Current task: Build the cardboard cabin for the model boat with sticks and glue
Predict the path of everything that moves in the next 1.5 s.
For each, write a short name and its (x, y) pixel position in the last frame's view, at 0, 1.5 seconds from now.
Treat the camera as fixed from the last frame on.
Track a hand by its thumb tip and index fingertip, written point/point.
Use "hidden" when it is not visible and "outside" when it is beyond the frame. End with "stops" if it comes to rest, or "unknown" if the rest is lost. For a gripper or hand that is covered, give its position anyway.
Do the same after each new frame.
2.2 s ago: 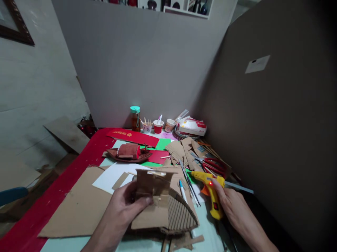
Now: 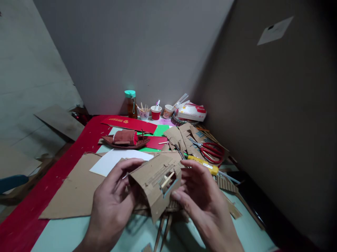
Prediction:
cardboard cabin with stick windows: (157, 183) (98, 199)
left hand: (143, 180)/(140, 166) (81, 192)/(90, 180)
right hand: (172, 190)/(181, 165) (124, 193)/(121, 201)

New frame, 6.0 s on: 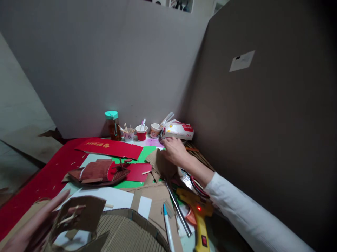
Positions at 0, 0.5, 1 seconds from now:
corrugated cardboard piece: (162, 162) (161, 141) (172, 245)
right hand: (159, 149)/(160, 143) (157, 127)/(158, 124) (159, 175)/(169, 189)

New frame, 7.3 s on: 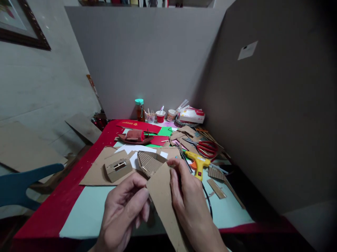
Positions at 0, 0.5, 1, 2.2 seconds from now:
corrugated cardboard piece: (167, 203) (163, 207) (161, 212) (159, 199)
left hand: (147, 185)/(148, 197) (149, 183)/(149, 199) (153, 199)/(162, 216) (152, 201)/(162, 215)
right hand: (173, 169)/(163, 166) (162, 193)/(156, 183) (166, 206)/(161, 205) (173, 209)/(171, 215)

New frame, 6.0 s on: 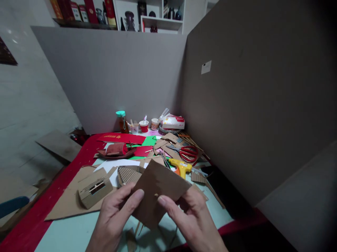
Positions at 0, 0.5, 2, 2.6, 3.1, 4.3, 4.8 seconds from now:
corrugated cardboard piece: (157, 193) (142, 230) (150, 209) (151, 214) (151, 209) (147, 202) (166, 183)
left hand: (143, 189)/(149, 185) (139, 194)/(143, 199) (139, 191)/(144, 180) (141, 191)/(151, 183) (144, 187)/(154, 180) (142, 181)/(145, 173) unknown
right hand: (157, 197)/(153, 194) (157, 234)/(144, 209) (168, 196)/(170, 208) (162, 208)/(170, 215) (157, 209)/(172, 210) (159, 201)/(172, 210) (160, 198)/(165, 214)

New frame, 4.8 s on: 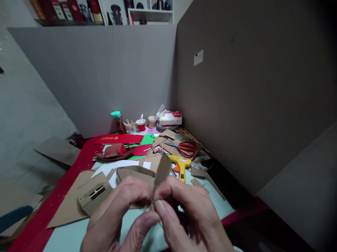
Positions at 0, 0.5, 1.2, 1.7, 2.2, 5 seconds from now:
corrugated cardboard piece: (160, 183) (157, 181) (152, 188) (153, 189) (152, 188) (158, 181)
right hand: (154, 200)/(159, 216) (153, 204)/(160, 213) (150, 218)/(152, 194) (145, 200)/(155, 194) (147, 197)/(154, 192) (156, 208)/(147, 195)

